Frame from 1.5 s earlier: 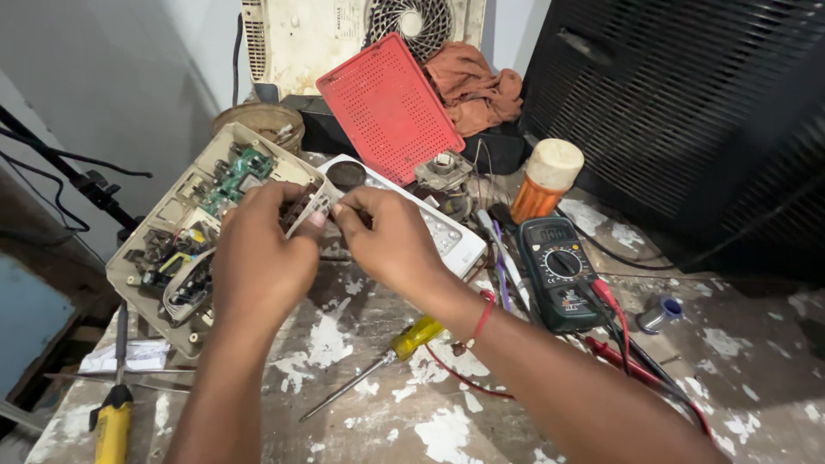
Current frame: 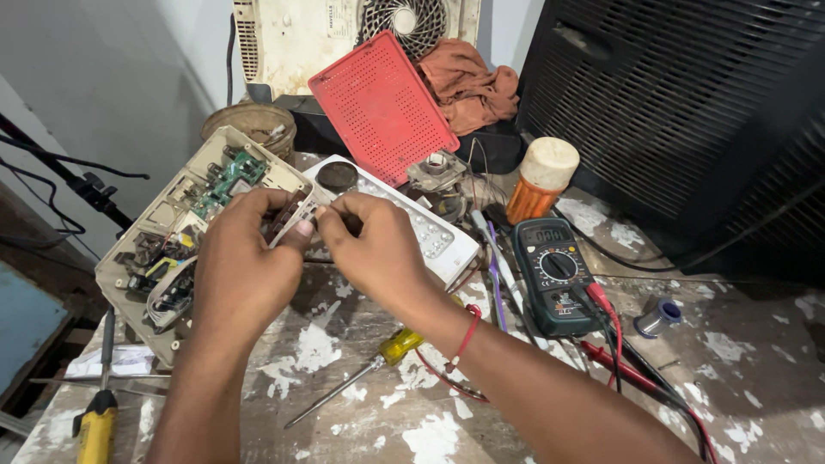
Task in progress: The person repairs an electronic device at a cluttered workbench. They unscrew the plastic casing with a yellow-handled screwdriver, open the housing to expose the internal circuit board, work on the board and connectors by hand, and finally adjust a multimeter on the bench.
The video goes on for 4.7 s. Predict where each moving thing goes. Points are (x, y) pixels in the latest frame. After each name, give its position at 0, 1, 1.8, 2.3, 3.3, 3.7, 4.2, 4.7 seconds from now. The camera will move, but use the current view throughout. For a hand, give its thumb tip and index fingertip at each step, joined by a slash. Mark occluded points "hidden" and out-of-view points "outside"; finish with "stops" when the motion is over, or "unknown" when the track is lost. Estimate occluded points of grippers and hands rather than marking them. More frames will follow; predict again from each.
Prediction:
right hand: (323, 218)/(328, 225) (317, 215)/(323, 225) (314, 215)/(323, 221) (342, 221)/(327, 213) (332, 218)/(319, 219) (317, 211)/(318, 234) (318, 219)/(322, 228) (331, 211)/(333, 234)

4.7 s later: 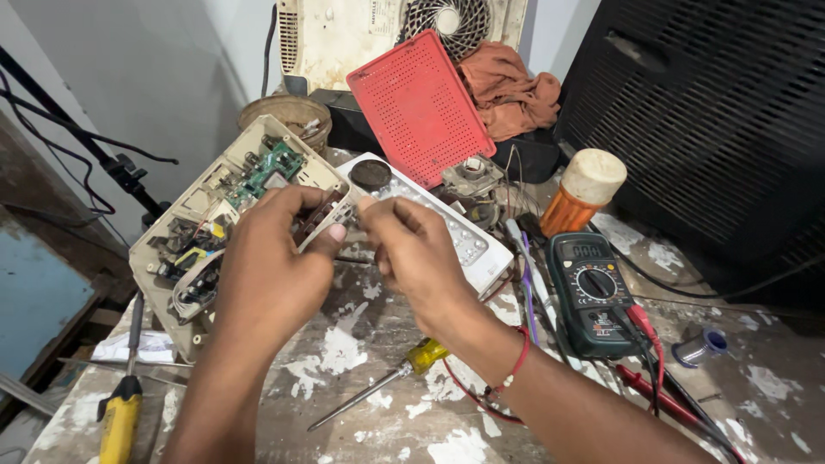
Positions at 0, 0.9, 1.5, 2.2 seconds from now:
small metal pin: hidden (356, 226) (357, 228) (385, 239)
right hand: (367, 212)/(368, 236) (363, 212)/(359, 241) (373, 221)/(364, 235) (401, 247)/(392, 248)

